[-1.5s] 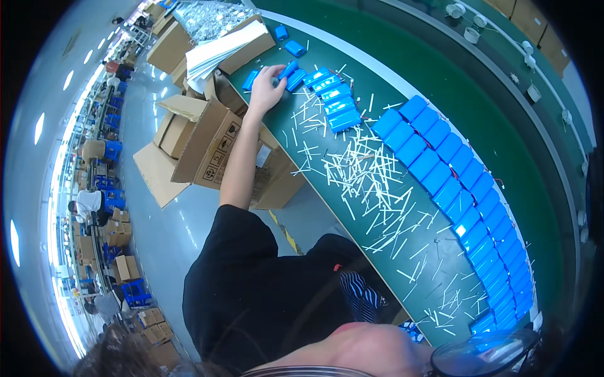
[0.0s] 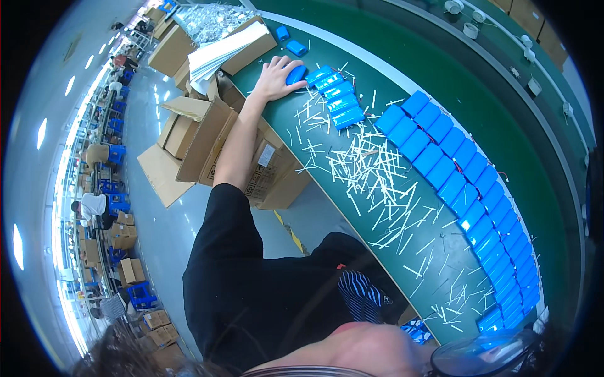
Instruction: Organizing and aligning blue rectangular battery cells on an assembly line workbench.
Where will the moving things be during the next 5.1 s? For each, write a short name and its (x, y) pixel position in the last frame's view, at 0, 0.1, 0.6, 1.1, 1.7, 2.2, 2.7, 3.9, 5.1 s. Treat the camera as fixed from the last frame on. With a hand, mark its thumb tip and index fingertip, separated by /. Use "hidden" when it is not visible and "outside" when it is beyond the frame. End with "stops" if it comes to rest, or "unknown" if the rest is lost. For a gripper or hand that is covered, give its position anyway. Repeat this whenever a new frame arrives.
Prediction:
bunch of three blue battery cells: (293, 75) (291, 76) (287, 78) (290, 77) (364, 166) (382, 162) (379, 156) stops
bunch of three blue battery cells: (329, 83) (329, 83) (329, 83) (329, 83) (329, 83) (329, 83) (332, 83) (315, 86) (370, 160)
left hand: (306, 86)/(302, 65) (305, 87)/(302, 65) (290, 74)/(282, 55) (306, 85)/(296, 63) (371, 187)/(380, 145) (390, 196)/(409, 158) (343, 111)/(356, 84) (312, 90)/(316, 72) (367, 188)/(380, 141)

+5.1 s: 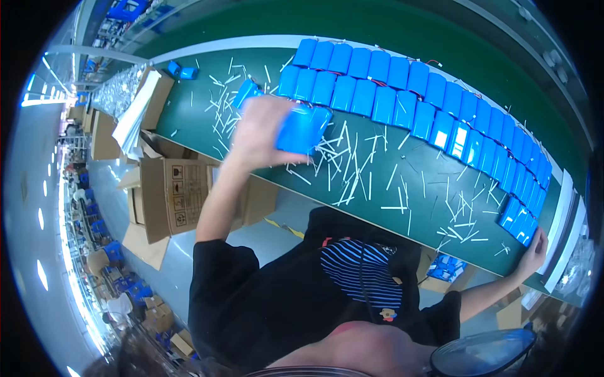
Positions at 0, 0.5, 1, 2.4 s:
bunch of three blue battery cells: (291, 129) (359, 143) stops
left hand: (306, 155)/(291, 107) (349, 145)/(349, 106) (262, 107)/(259, 87) (261, 96)/(252, 76)

